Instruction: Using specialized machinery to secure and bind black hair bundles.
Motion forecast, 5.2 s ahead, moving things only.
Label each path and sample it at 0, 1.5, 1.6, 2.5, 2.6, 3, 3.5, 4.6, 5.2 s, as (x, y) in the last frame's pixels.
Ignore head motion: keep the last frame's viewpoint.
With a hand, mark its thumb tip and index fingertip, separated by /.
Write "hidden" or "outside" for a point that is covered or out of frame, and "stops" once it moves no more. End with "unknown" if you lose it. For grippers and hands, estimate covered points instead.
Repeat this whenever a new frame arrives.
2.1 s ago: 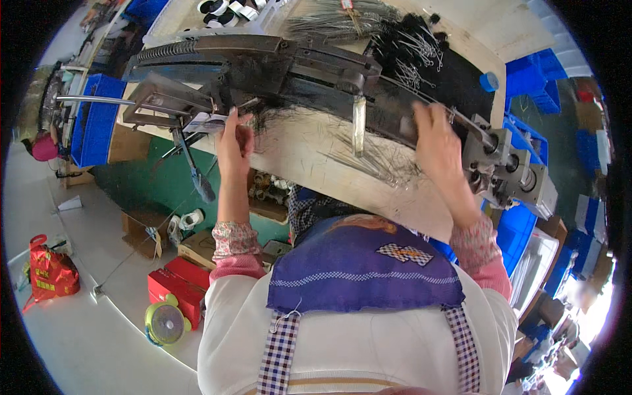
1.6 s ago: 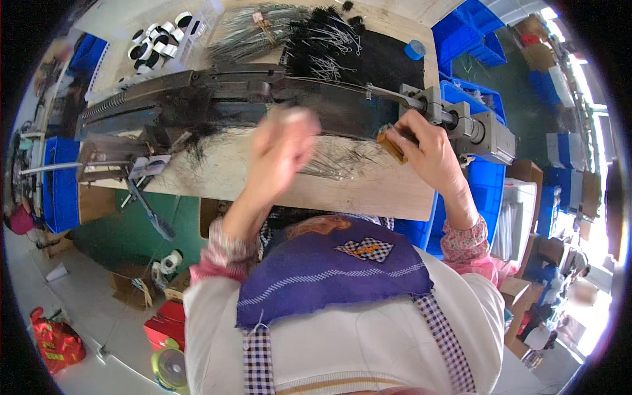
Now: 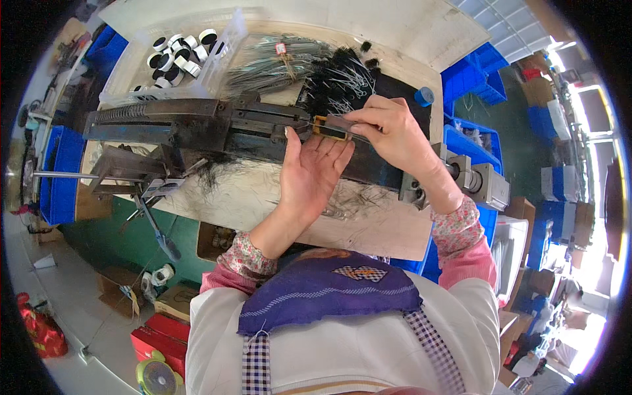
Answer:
yellow slotted bristle holder: (331, 128) (368, 150) (372, 162) (377, 161) (377, 161) (377, 161) (377, 161) (377, 161) (363, 152)
small flat grey metal comb: (339, 122) hidden hidden (441, 194) (398, 185) (364, 136) hidden (322, 119) (381, 150)
U-shaped brush wire: hidden hidden hidden (427, 196) (398, 196) (325, 164) (340, 178) (306, 119) (373, 142)
left hand: (284, 126)/(335, 123) (308, 128)/(328, 127) (320, 145)/(333, 140) (249, 204)/(222, 173) (324, 220)/(325, 212) (318, 183)/(324, 193) (306, 200)/(311, 192) (326, 170)/(323, 169) (188, 169)/(201, 167)
right hand: (358, 127)/(350, 120) (340, 204)/(344, 191) (344, 215)/(344, 207) (415, 191)/(418, 183) (373, 188)/(371, 177) (374, 146)/(379, 141) (373, 93)/(377, 95) (315, 128)/(314, 119) (375, 148)/(379, 141)

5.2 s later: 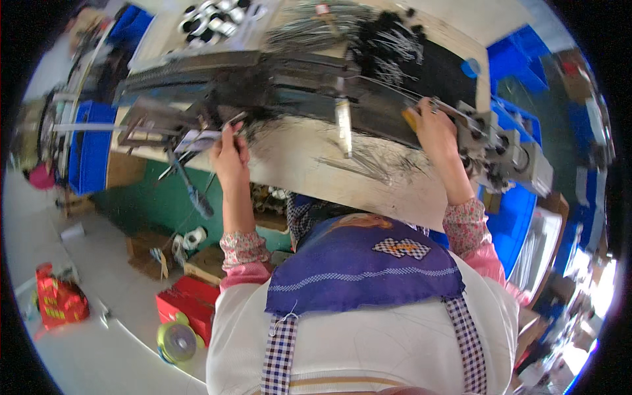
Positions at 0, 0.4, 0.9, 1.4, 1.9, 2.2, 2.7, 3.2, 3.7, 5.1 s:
yellow slotted bristle holder: (410, 118) (457, 160) (384, 83) (396, 91) (381, 83) (380, 82) (378, 82) (380, 90) (404, 109) (404, 109)
small flat grey metal comb: (432, 115) (469, 146) (379, 73) (398, 68) (389, 82) (377, 77) (407, 56) hidden hidden (411, 108)
tuft of black bristles: (240, 122) (434, 112) (380, 84) (387, 90) (381, 90) (376, 85) (377, 81) hidden hidden hidden
left hand: (226, 127)/(238, 125) (425, 112)/(422, 133) (379, 89)/(389, 101) (368, 77)/(400, 82) (332, 82)/(383, 82) (332, 78)/(381, 80) (333, 74)/(382, 83) (351, 72)/(381, 82) (328, 189)/(335, 147) (380, 150)/(385, 161)
right hand: (422, 117)/(426, 110) (456, 145)/(463, 144) (392, 87)/(383, 74) (398, 80)/(388, 71) (411, 89)/(405, 80) (399, 83)/(390, 76) (425, 80)/(423, 57) (407, 101)/(406, 83) (388, 179)/(392, 172) (425, 113)/(424, 104)

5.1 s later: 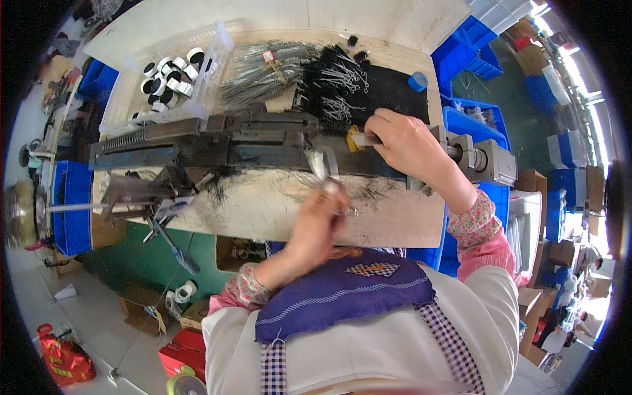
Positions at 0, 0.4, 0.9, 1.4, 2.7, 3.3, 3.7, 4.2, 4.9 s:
yellow slotted bristle holder: (353, 140) (353, 140) (353, 140) hidden (366, 187) (378, 101) (342, 125) (326, 125) (327, 124)
small flat grey metal comb: (362, 139) (367, 123) (342, 136) (317, 115) hidden hidden (343, 104) (348, 92) (330, 118)
U-shaped brush wire: (327, 163) (233, 216) (280, 153) (314, 114) (361, 131) stops
tuft of black bristles: hidden hidden hidden hidden (222, 182) (326, 119) (325, 115) (326, 126) (326, 125)
left hand: (337, 188)/(344, 197) (242, 225)/(251, 221) (331, 141)/(328, 136) (262, 159)/(285, 170) (225, 188)/(240, 191) (327, 124)/(340, 138) (323, 124)/(337, 138) (281, 118)/(338, 114) (282, 122)/(331, 119)
right hand: (377, 140)/(374, 132) (381, 126)/(383, 120) (353, 145)/(360, 136) (309, 122)/(309, 110) (375, 174)/(385, 168) (392, 99)/(385, 83) (345, 121)/(338, 116) (364, 110)/(348, 90) (354, 118)/(345, 114)

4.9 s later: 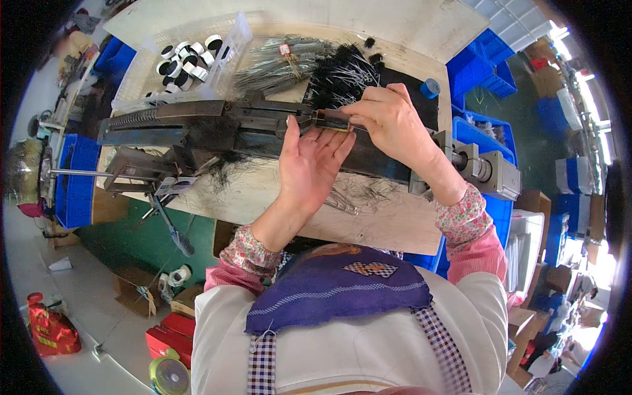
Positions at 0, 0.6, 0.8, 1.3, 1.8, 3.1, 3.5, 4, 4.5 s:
yellow slotted bristle holder: (332, 120) (324, 117) (335, 128) (369, 147) (369, 147) (369, 147) (369, 147) (369, 143) (368, 141)
small flat grey metal comb: (336, 115) (353, 168) (357, 182) (364, 211) (476, 179) hidden (351, 123) (323, 122) hidden
blue-handled cutter lever: (182, 243) (182, 243) (182, 243) (182, 243) (173, 233) (182, 243) stops
U-shaped brush wire: hidden hidden hidden hidden (430, 178) (381, 138) (330, 123) (309, 120) (353, 119)
left hand: (288, 115)/(337, 116) (292, 113)/(320, 131) (307, 113)/(332, 115) (293, 218)/(288, 178) (192, 218)/(161, 212) (371, 150)/(369, 157) (309, 132)/(317, 121) (313, 152)/(319, 156) (200, 165)/(215, 170)
right hand: (359, 117)/(351, 113) (348, 139)/(352, 131) (360, 139)/(364, 128) (366, 215)/(365, 206) (449, 172)/(453, 161) (375, 118)/(380, 106) (340, 131)/(338, 119) (321, 125)/(324, 116) (372, 137)/(377, 126)

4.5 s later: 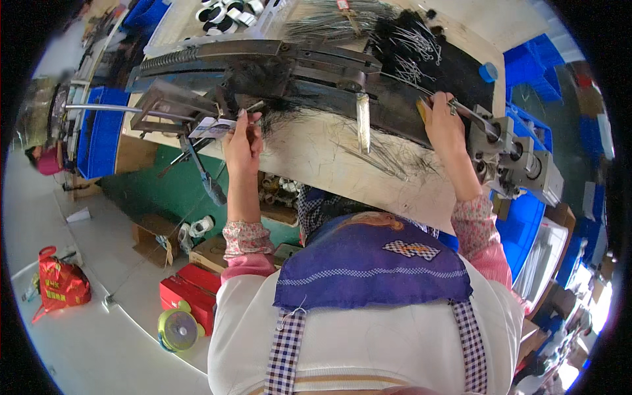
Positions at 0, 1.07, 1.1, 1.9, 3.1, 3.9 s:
yellow slotted bristle holder: (423, 111) (394, 82) (395, 83) (400, 81) (394, 77) (437, 98)
small flat grey metal comb: hidden (399, 76) (400, 76) (407, 76) (404, 75) (392, 177)
tuft of black bristles: (251, 111) (398, 82) (397, 83) (397, 86) (392, 80) hidden
left hand: (241, 113)/(257, 119) (395, 87)/(403, 102) (396, 88)/(404, 104) (352, 73)/(406, 80) (344, 71)/(398, 78) (403, 140)/(417, 124)
right hand: (425, 108)/(432, 98) (414, 84)/(403, 70) (412, 86)/(401, 72) (430, 85)/(418, 70) (426, 97)/(427, 81) (402, 180)/(400, 168)

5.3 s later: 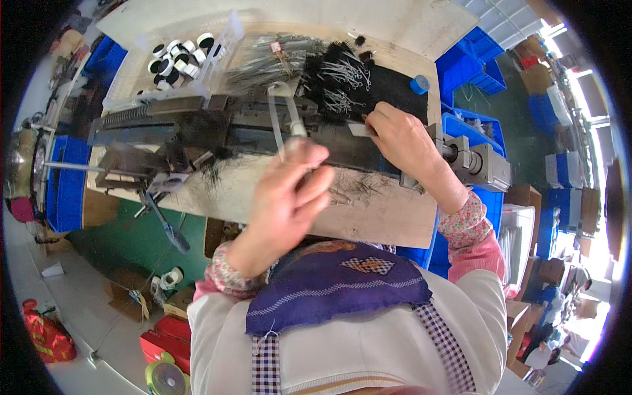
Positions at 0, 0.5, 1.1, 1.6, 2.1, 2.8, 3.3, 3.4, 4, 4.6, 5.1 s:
yellow slotted bristle holder: (370, 122) (370, 122) (370, 122) (370, 122) (370, 122) (366, 136) (363, 124) (362, 121) (357, 101) (342, 118) (328, 112)
small flat grey metal comb: (360, 129) (348, 122) (332, 113) (326, 112) (317, 184) (363, 159) hidden hidden hidden (352, 96) (340, 110)
silver clamp lever: (297, 130) (297, 130) (297, 130) (253, 138) (291, 160) (295, 158) (295, 158) (295, 158) (295, 158) (295, 158) hidden
U-shaped brush wire: (282, 107) (376, 131) (316, 109) (315, 106) (343, 120) (343, 120) (343, 120) (343, 120) (343, 120) hidden hidden
tuft of black bristles: hidden hidden hidden hidden hidden (203, 165) (384, 132) (375, 125) (326, 108) (338, 118) (329, 118)
left hand: (301, 146)/(310, 152) (364, 142)/(361, 150) (280, 151)/(291, 153) (237, 119)/(264, 127) (284, 171)/(286, 175) (190, 169)/(202, 168) (378, 135)/(379, 154) (374, 128)/(377, 144) (328, 114)/(336, 126) (321, 110)/(358, 112) (284, 118)/(334, 113)
right hand: (373, 131)/(373, 125) (369, 94)/(372, 86) (322, 117)/(324, 107) (319, 117)/(321, 109) (326, 175)/(322, 161) (374, 160)/(366, 147) (368, 154)/(368, 146) (370, 166)/(371, 159) (367, 95)/(358, 85) (344, 110)/(337, 112) (357, 113)/(349, 105)

